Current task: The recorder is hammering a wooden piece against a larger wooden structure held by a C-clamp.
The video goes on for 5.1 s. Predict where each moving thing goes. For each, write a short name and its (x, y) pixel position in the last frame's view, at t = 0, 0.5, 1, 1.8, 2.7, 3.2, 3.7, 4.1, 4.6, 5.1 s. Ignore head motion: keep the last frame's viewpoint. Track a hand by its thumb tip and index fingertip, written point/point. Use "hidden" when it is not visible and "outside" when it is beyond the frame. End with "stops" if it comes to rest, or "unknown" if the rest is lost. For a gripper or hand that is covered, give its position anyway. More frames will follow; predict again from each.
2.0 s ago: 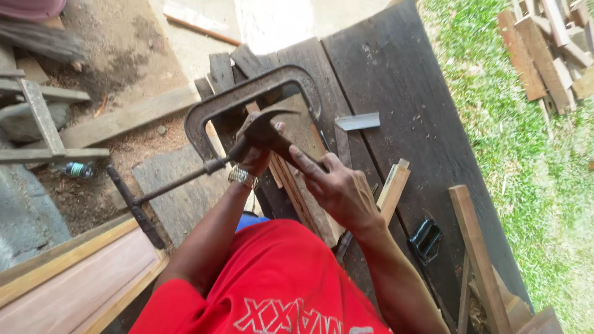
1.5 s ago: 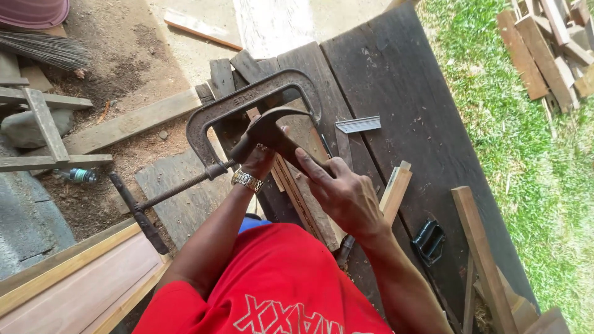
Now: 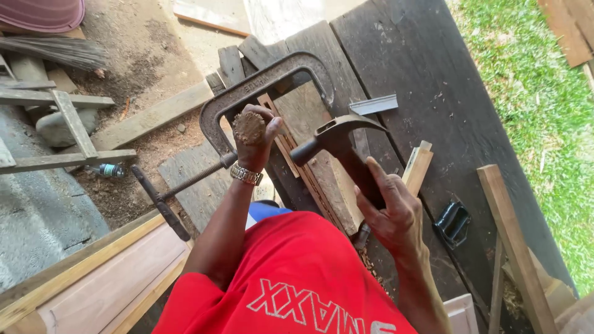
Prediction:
claw hammer with dark handle: (351, 161) (368, 174) (375, 175) (369, 176) (324, 171) (300, 153) (301, 152) (300, 152) (300, 154) (318, 155)
chisel with mushroomed wooden handle: (250, 128) (248, 150) (252, 142) (255, 142) (262, 146) hidden hidden hidden hidden (263, 139)
left hand: (279, 119)/(271, 118) (276, 133)/(268, 135) (281, 130)/(274, 131) (282, 131)/(276, 133) (254, 140)/(278, 135) (294, 138)/(285, 123) (301, 135)/(288, 123) (302, 128)/(290, 120) (298, 126)/(286, 121) (288, 136)/(281, 130)
right hand: (357, 187)/(373, 155) (368, 199)/(386, 168) (377, 201)/(395, 172) (372, 202)/(389, 171) (342, 196)/(347, 163) (328, 185)/(314, 153) (326, 185)/(316, 155) (327, 184)/(316, 156) (332, 187)/(316, 161) (337, 184)/(333, 153)

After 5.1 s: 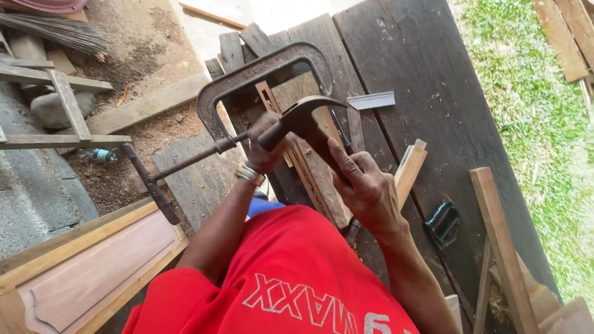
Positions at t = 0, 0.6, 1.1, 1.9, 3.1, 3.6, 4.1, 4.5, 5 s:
claw hammer with dark handle: (319, 143) (337, 149) (335, 153) (336, 154) (330, 154) (301, 147) (295, 151) (301, 150) (318, 156)
chisel with mushroomed wooden handle: (265, 128) (254, 114) (257, 118) (256, 117) (262, 127) (260, 122) (261, 124) (265, 124) (272, 124)
left hand: (289, 128)/(283, 121) (284, 110)/(277, 111) (286, 113)/(279, 114) (285, 114)/(279, 116) (289, 121)/(281, 121) (287, 129)/(286, 118) (296, 126)/(289, 126) (301, 128)/(292, 125) (301, 133)/(296, 121)
right hand: (334, 174)/(334, 140) (346, 183)/(352, 151) (344, 187)/(348, 154) (344, 189)/(350, 157) (342, 188)/(346, 154) (328, 178)/(318, 147) (322, 180)/(310, 151) (321, 177)/(316, 155) (327, 175)/(329, 155)

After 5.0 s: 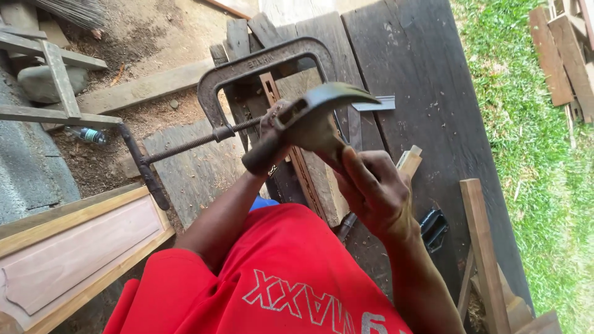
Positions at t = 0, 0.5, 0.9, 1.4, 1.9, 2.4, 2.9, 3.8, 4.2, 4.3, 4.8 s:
claw hammer with dark handle: (330, 148) (340, 153) (320, 142) (339, 146) (350, 155) (344, 157) (305, 135) (333, 187) (335, 194) (334, 191) (338, 195)
chisel with mushroomed wooden handle: (278, 115) (282, 114) (268, 119) (250, 126) (258, 115) (274, 113) (280, 116) (296, 124) stops
left hand: (307, 126)/(301, 114) (308, 128)/(302, 118) (306, 128)/(297, 111) (275, 116)/(269, 113) (288, 111)/(280, 112) (299, 111)/(288, 108) (301, 116)/(295, 106) (285, 126)/(278, 116) (276, 133)/(267, 132) (273, 130)/(261, 131) (275, 129)/(267, 132)
right hand: (335, 169)/(345, 147) (340, 175)/(354, 157) (335, 172)/(336, 141) (344, 173)/(365, 137) (350, 180)/(370, 149) (345, 181)/(369, 148) (319, 163)/(328, 123) (329, 207)/(343, 212) (330, 210)/(346, 215) (330, 207)/(346, 212) (332, 207)/(346, 206)

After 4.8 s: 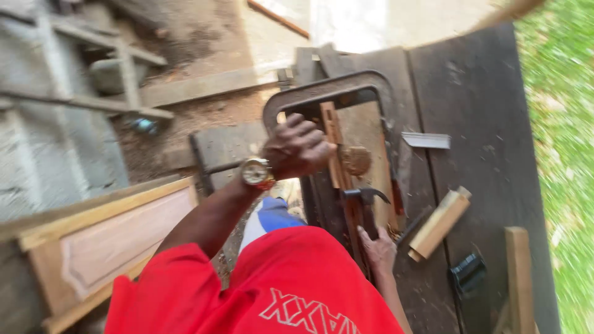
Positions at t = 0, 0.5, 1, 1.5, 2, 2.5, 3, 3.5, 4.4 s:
claw hammer with dark handle: (368, 215) (369, 204) (367, 198) (361, 197) (367, 199) (368, 198) (399, 206) (412, 205) (408, 202)
chisel with mushroomed wooden handle: (355, 161) (355, 161) (355, 161) (355, 161) (353, 139) (351, 125) (359, 139) (358, 143) (360, 148)
left hand: (328, 148)/(320, 149) (323, 165)/(315, 166) (330, 200)/(318, 190) (363, 161)/(357, 118) (359, 143)/(354, 137) (355, 123)/(350, 123) (357, 137)/(351, 134) (356, 142)/(351, 138) (357, 145)/(353, 139)
right hand: (360, 227)/(374, 229) (361, 219)/(376, 220) (358, 212)/(370, 217) (353, 212)/(367, 218) (357, 213)/(369, 221) (361, 212)/(371, 219) (384, 222)/(386, 225) (399, 219)/(404, 215) (396, 220)/(403, 211)

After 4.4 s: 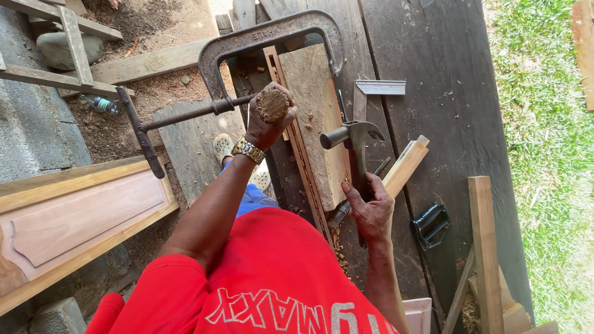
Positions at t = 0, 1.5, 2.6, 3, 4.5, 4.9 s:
claw hammer with dark handle: (357, 165) (357, 161) (314, 134) (314, 131) (345, 135) (369, 144)
chisel with mushroomed wooden handle: (271, 105) (269, 106) (275, 103) hidden (252, 129) (255, 109)
left hand: (296, 109)/(290, 103) (294, 111)/(289, 105) (305, 125)/(297, 101) (303, 123)/(290, 96) (282, 122)/(280, 120) (285, 113)/(282, 108)
right hand: (345, 185)/(355, 176) (346, 184)/(357, 170) (329, 158)/(337, 124) (329, 155)/(337, 121) (346, 160)/(356, 142) (357, 165)/(373, 156)

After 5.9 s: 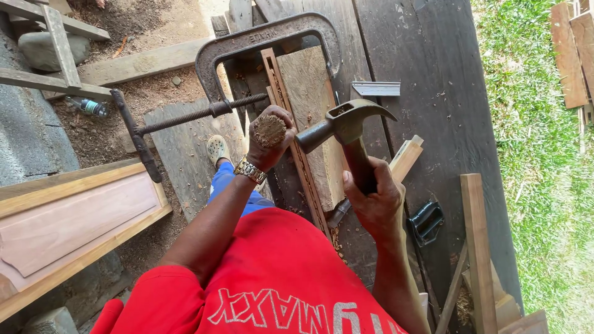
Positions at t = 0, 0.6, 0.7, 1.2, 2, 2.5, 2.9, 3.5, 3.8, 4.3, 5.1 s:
claw hammer with dark handle: (355, 153) (354, 154) (354, 154) (354, 155) (351, 155) (338, 152) (330, 151) (327, 149) (319, 148) (309, 144) (313, 143)
left hand: (293, 130)/(288, 126) (292, 129)/(289, 124) (292, 129)/(289, 124) (294, 129)/(290, 125) (294, 129)/(290, 125) (302, 135)/(294, 126) (297, 130)/(292, 118) (303, 134)/(295, 124) (300, 135)/(293, 118) (300, 133)/(296, 119) (310, 134)/(304, 121)
right hand: (347, 173)/(361, 161) (347, 175)/(360, 161) (347, 174)/(359, 161) (348, 175)/(359, 163) (346, 175)/(357, 163) (340, 175)/(350, 161) (340, 175)/(346, 157) (340, 174)/(347, 155) (337, 171)/(341, 150) (331, 170)/(333, 134) (338, 166)/(334, 131)

